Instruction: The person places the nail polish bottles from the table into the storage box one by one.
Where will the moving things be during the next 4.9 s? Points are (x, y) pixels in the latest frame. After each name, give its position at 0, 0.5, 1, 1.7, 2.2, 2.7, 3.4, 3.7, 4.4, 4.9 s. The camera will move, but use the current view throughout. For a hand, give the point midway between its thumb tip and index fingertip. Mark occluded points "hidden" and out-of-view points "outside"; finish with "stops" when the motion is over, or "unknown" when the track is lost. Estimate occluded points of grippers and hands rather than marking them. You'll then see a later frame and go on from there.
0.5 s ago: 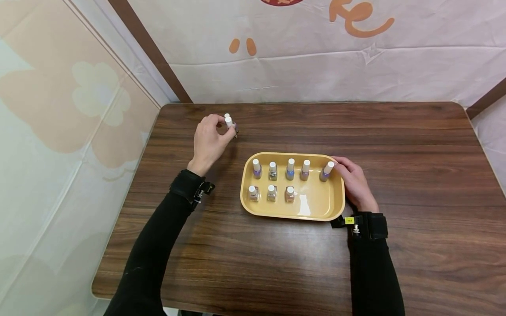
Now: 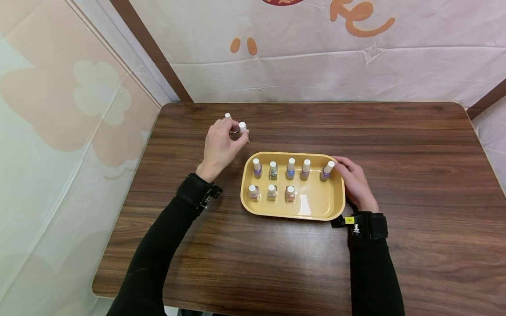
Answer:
black nail polish bottle with white cap: (244, 132) (256, 137) (264, 144) (279, 155) (292, 163) (300, 171) (309, 177) (310, 179) (311, 182) (311, 184)
left hand: (233, 131) (244, 137) (253, 143) (267, 156) (279, 164) (288, 171) (297, 177) (298, 179) (300, 181) (299, 184)

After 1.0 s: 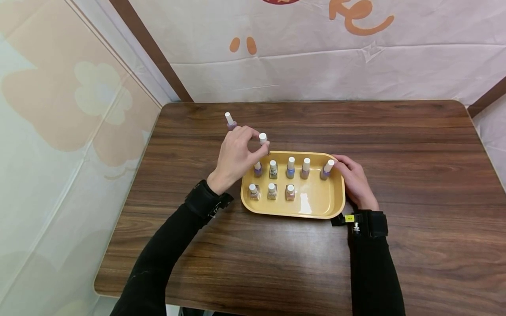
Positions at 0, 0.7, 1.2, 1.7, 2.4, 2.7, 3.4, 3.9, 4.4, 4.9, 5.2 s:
black nail polish bottle with white cap: (264, 143) (278, 154) (291, 162) (299, 169) (308, 176) (309, 178) (311, 180) (310, 183) stops
left hand: (252, 142) (267, 154) (279, 162) (288, 170) (297, 176) (298, 177) (300, 179) (299, 183) (298, 185) stops

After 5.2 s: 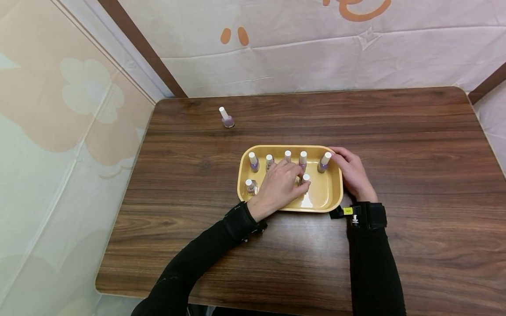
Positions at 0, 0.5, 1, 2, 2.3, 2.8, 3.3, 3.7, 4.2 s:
left hand: (293, 181) (293, 182) (292, 181) (293, 182) (292, 182) (286, 177) (249, 151) (222, 139) unknown

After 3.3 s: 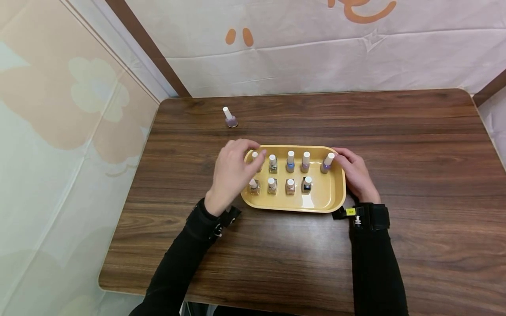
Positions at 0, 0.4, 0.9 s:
left hand: (252, 151) (226, 139) unknown

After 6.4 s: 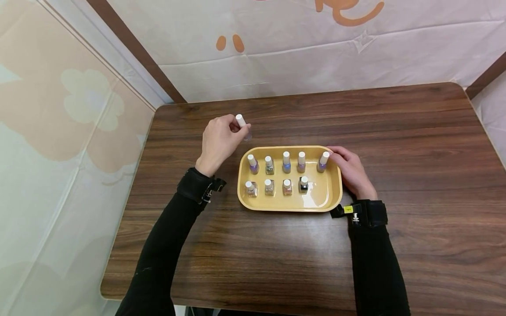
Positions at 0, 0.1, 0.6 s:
purple nail polish bottle with white cap: (244, 126) (245, 126) (254, 131)
left hand: (234, 129) (235, 130) (246, 134)

